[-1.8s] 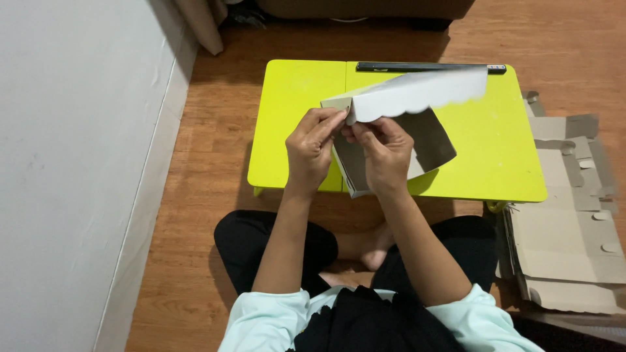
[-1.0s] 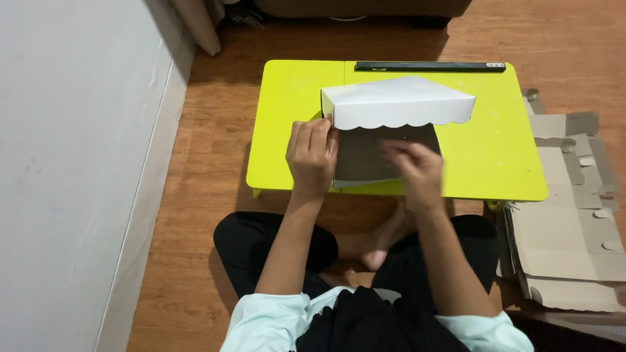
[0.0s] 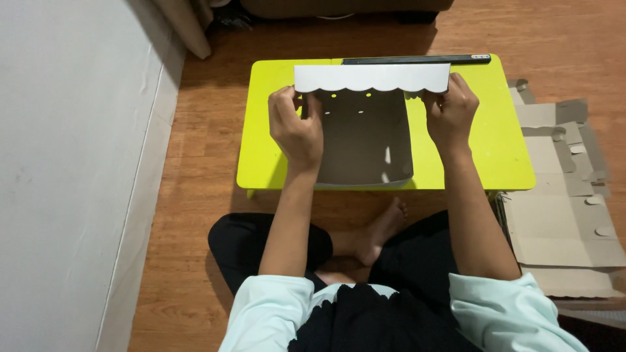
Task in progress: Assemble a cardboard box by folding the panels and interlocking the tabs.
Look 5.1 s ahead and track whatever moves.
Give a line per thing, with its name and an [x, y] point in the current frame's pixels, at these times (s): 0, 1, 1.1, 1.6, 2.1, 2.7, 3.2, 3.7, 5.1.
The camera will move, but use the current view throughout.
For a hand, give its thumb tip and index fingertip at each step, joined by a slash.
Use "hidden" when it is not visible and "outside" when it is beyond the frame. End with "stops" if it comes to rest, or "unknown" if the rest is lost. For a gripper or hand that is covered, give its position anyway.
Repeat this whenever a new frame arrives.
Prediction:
white cardboard box with scalloped lid: [367, 124] [382, 128] [381, 127] [378, 130] [374, 118] [371, 118] [358, 116] [341, 123] [316, 126]
left hand: [308, 88]/[296, 88] [334, 118]/[330, 113] [337, 123]/[334, 117] [284, 148]/[297, 124] [309, 162]/[315, 122] [335, 170]/[323, 148] [349, 155]/[331, 127] [359, 135]/[352, 102] [364, 155]/[388, 142]
right hand: [428, 82]/[428, 99] [363, 137]/[363, 128] [346, 136]/[342, 130] [387, 153]/[380, 153] [445, 125]/[454, 115] [427, 134]/[431, 120] [402, 165]/[407, 130] [422, 116]/[424, 95] [382, 155]/[380, 145]

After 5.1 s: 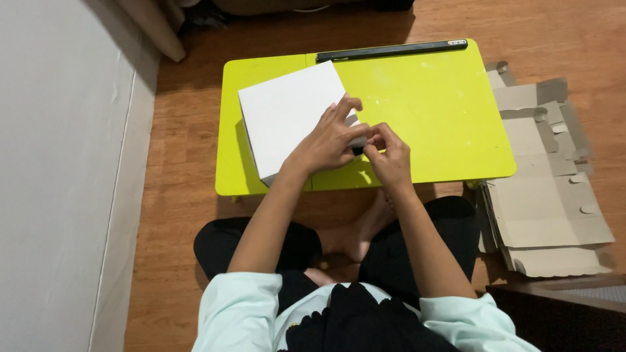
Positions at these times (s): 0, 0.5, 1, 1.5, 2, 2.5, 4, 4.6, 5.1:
white cardboard box with scalloped lid: [298, 123] [290, 122] [283, 122] [284, 121] [305, 104] [304, 101] [358, 181] [366, 176] [368, 179]
left hand: [349, 150]/[373, 135] [318, 153]/[354, 153] [324, 145]/[340, 143] [312, 176]/[309, 167] [321, 159]/[309, 150] [303, 137]/[267, 140] [321, 134]/[316, 124] [322, 137]/[321, 114] [328, 136]/[328, 117]
right hand: [368, 149]/[365, 138] [346, 158]/[351, 147] [344, 156]/[337, 138] [349, 139]/[344, 139] [349, 153]/[348, 152] [326, 160]/[325, 163] [327, 119]/[317, 109] [329, 123]/[314, 103] [326, 122]/[322, 109]

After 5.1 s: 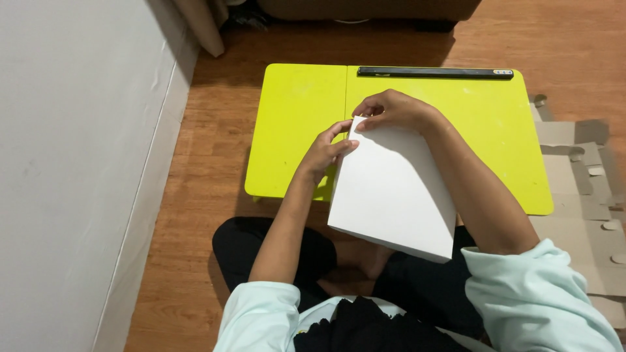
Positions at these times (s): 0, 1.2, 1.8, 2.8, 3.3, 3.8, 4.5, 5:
white cardboard box with scalloped lid: [393, 190] [382, 187] [380, 174] [426, 107] [406, 113] [403, 118] [415, 112] [411, 107]
left hand: [360, 143]/[360, 124] [357, 132]/[357, 121] [345, 127]/[343, 115] [336, 88]/[332, 68] [337, 96]/[341, 81] [339, 121]/[332, 113] [352, 144]/[349, 144] [366, 144]/[361, 140]
right hand: [358, 129]/[355, 115] [406, 139]/[400, 136] [443, 127]/[434, 115] [455, 195]/[524, 118] [451, 155]/[473, 128] [474, 132]/[454, 113] [416, 160]/[415, 116] [425, 164]/[441, 114]

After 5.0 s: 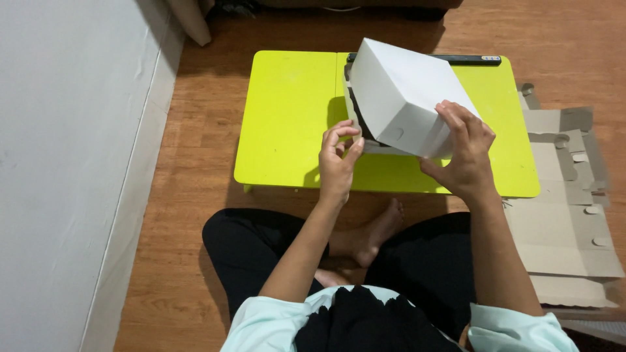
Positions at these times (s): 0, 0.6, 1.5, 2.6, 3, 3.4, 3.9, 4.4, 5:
white cardboard box with scalloped lid: [408, 100] [401, 89] [437, 94] [383, 115] [381, 110] [376, 103] [363, 101] [362, 94] [363, 107]
left hand: [362, 138]/[357, 134] [381, 131]/[374, 112] [396, 140]/[398, 144] [325, 143]/[322, 132] [319, 96]/[320, 68] [312, 74]/[325, 63] [309, 90]/[316, 49] [302, 62]/[314, 45] [298, 74]/[306, 63]
right hand: [421, 158]/[439, 107] [416, 152]/[452, 112] [518, 109]/[495, 79] [455, 92]/[439, 89] [459, 81]/[438, 69] [434, 68]/[435, 73] [439, 70]/[426, 72] [437, 53]/[431, 71] [421, 95]/[431, 78]

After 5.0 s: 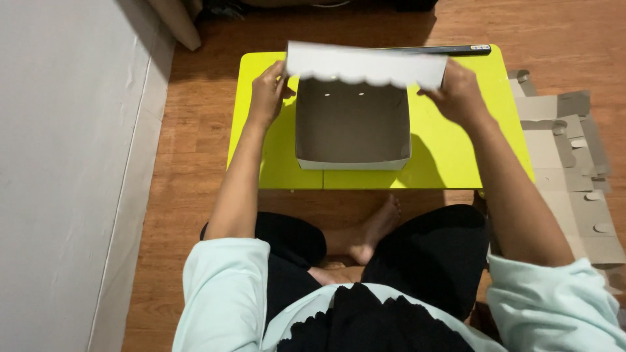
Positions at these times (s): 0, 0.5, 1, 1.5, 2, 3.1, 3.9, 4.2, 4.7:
white cardboard box with scalloped lid: [356, 106] [354, 119] [359, 117] [363, 108] stops
left hand: [288, 75]/[296, 64] [284, 100]/[287, 107] [319, 130]/[307, 142] [316, 124]/[315, 133] [315, 124]/[314, 128] [314, 117]/[313, 124] [317, 123]/[317, 127] [318, 116]/[302, 89] [326, 108]/[302, 77]
right hand: [416, 90]/[424, 72] [430, 113]/[425, 96] [404, 129]/[409, 125] [406, 128]/[416, 121] [410, 121]/[419, 121] [421, 127]/[424, 125] [416, 130]/[421, 126] [412, 125]/[423, 102] [411, 128]/[421, 103]

